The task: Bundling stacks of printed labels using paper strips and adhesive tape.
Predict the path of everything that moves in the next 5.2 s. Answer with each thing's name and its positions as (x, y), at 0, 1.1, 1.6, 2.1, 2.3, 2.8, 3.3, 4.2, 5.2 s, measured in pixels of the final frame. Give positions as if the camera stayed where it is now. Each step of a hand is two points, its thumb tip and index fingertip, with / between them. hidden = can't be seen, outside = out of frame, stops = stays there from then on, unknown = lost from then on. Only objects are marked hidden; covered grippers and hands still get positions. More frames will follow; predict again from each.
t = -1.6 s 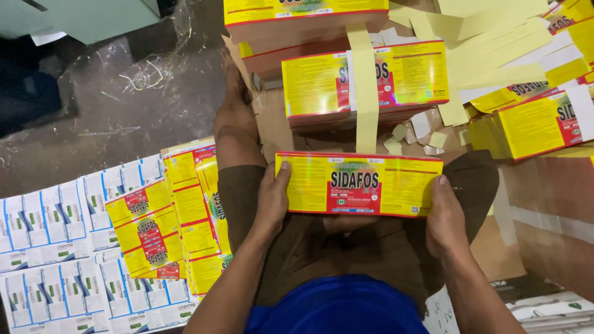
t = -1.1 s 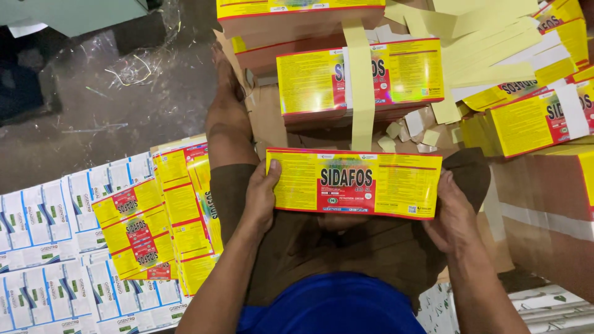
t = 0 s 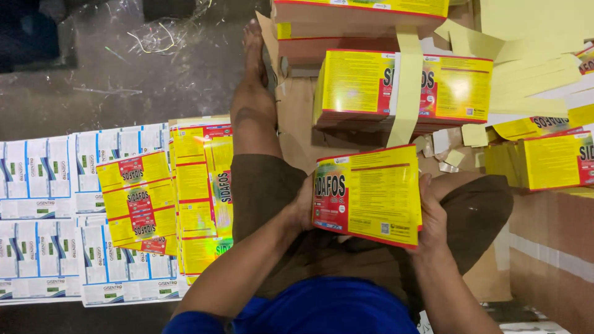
stack of yellow and red SIDAFOS labels: (357, 197) (348, 195) (350, 196) (349, 197) (350, 196) (349, 195) (352, 196) (349, 192) (346, 192)
left hand: (326, 163)/(358, 174) (293, 183)/(318, 191) (287, 186)/(313, 194) (286, 189)/(311, 197) (285, 189)/(311, 198) (283, 188)/(307, 197) (283, 187)/(307, 196) (279, 185)/(302, 195) (268, 190)/(291, 198)
right hand: (429, 179)/(402, 171) (426, 176)/(394, 168) (420, 188)/(398, 172) (424, 181)/(395, 170) (425, 181)/(396, 170) (423, 185)/(400, 174) (427, 182)/(400, 172) (426, 176)/(400, 168) (418, 185)/(393, 161)

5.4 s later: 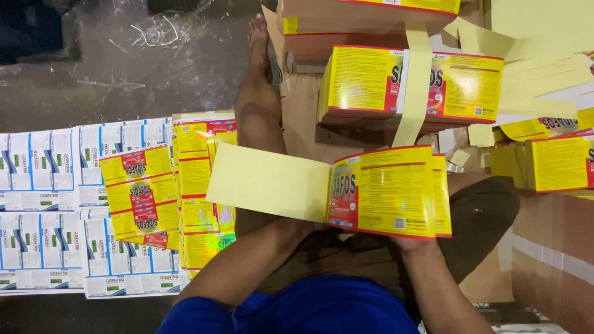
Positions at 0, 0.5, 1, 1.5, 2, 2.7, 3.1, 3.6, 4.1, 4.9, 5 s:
stack of yellow and red SIDAFOS labels: (351, 193) (348, 193) (346, 190) (347, 190) (377, 205) (404, 126) (426, 84) (417, 90) (434, 86) (423, 86) (423, 86)
right hand: (419, 179)/(393, 162) (426, 179)/(397, 160) (426, 183)/(400, 169) (423, 189)/(400, 165) (498, 188)/(467, 174) (496, 132)/(488, 113) (516, 85)/(507, 79) (497, 92)/(505, 78) (517, 122)/(535, 84) (486, 146)/(517, 127) (459, 154)/(473, 146)

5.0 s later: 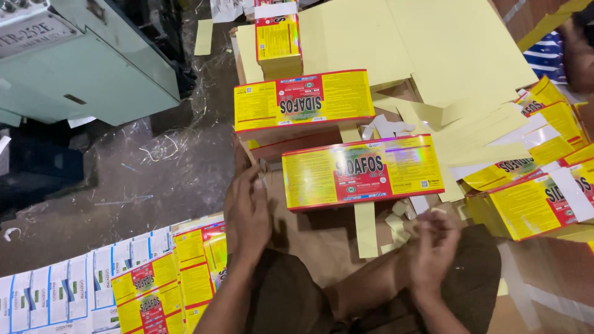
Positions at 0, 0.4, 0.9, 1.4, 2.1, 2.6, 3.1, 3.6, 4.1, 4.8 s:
left hand: (266, 185)/(266, 169) (333, 132)/(320, 145) (349, 140)/(340, 143) (355, 140)/(345, 141) (328, 188)/(343, 173) (348, 236)/(346, 229) (347, 236)/(345, 231) (346, 238)/(349, 234) stops
right hand: (418, 223)/(428, 212) (375, 219)/(372, 211) (369, 227)/(364, 220) (366, 226)/(361, 222) (374, 254)/(369, 225) (361, 241)/(359, 229) (358, 238)/(358, 229) stops

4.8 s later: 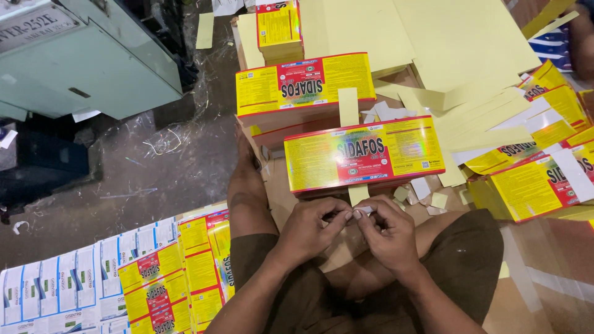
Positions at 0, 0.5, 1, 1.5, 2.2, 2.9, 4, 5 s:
pale yellow and white paper strip: (359, 198) (360, 198) (359, 198) (358, 198) (362, 205) (361, 204) (363, 209) (358, 206)
left hand: (347, 216)/(350, 210) (349, 217)/(350, 209) (350, 216)/(351, 209) (350, 217)/(351, 209) (351, 211)/(350, 204) (349, 201)/(347, 192) (349, 218)/(347, 208) (333, 202)/(328, 124)
right hand: (358, 213)/(358, 207) (360, 213)/(360, 207) (361, 212)/(361, 207) (361, 214)/(361, 209) (380, 238)/(370, 226) (383, 227)/(365, 207) (384, 221)/(383, 195) (351, 102)/(341, 87)

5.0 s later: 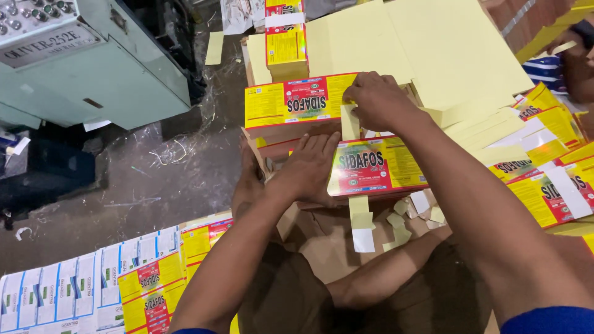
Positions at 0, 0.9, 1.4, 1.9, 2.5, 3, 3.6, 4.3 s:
stack of yellow and red SIDAFOS labels: (360, 167) (371, 160) (367, 159) (364, 167) stops
left hand: (337, 208)/(334, 133) (272, 156)/(284, 148) (258, 149)/(290, 140) (272, 139)/(302, 148) (273, 137)/(300, 150) (300, 211)/(290, 185) (301, 204)/(293, 186) (301, 203)/(294, 188)
right hand: (356, 114)/(347, 99) (482, 124)/(425, 124) (483, 119)/(424, 118) (459, 109)/(413, 129) (456, 108)/(411, 132) (439, 193)/(450, 160) (422, 187)/(441, 162) (429, 183)/(444, 163)

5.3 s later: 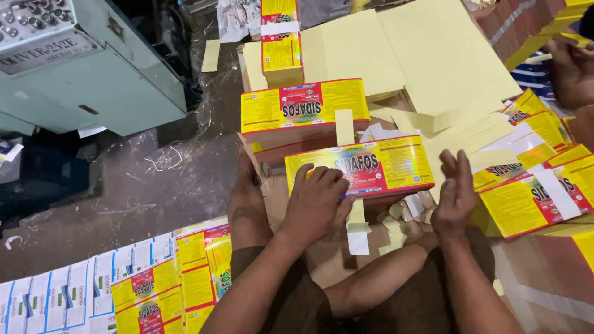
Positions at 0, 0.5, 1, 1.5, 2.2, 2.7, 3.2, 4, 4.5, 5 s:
stack of yellow and red SIDAFOS labels: (359, 170) (359, 172) (356, 172) (351, 172) (350, 175) (349, 168) stops
pale yellow and white paper strip: (356, 221) (341, 135) (339, 132) (341, 138) (341, 158) (342, 161) (344, 162) (346, 173) stops
left hand: (352, 197)/(345, 185) (338, 220)/(339, 143) (335, 206)/(336, 152) (334, 204)/(330, 141) (334, 209)/(341, 161) (333, 198)/(336, 167) (335, 198)/(341, 173) (333, 200)/(337, 177) (340, 192)/(331, 181) (338, 180)/(331, 177)
right hand: (445, 175)/(455, 152) (347, 129)/(335, 107) (339, 117)/(333, 111) (345, 126)/(339, 125) (356, 181)/(345, 173) (375, 215)/(355, 212) (363, 226)/(348, 218) (358, 176)/(359, 171) (351, 171)/(355, 166) (348, 169)/(356, 166)

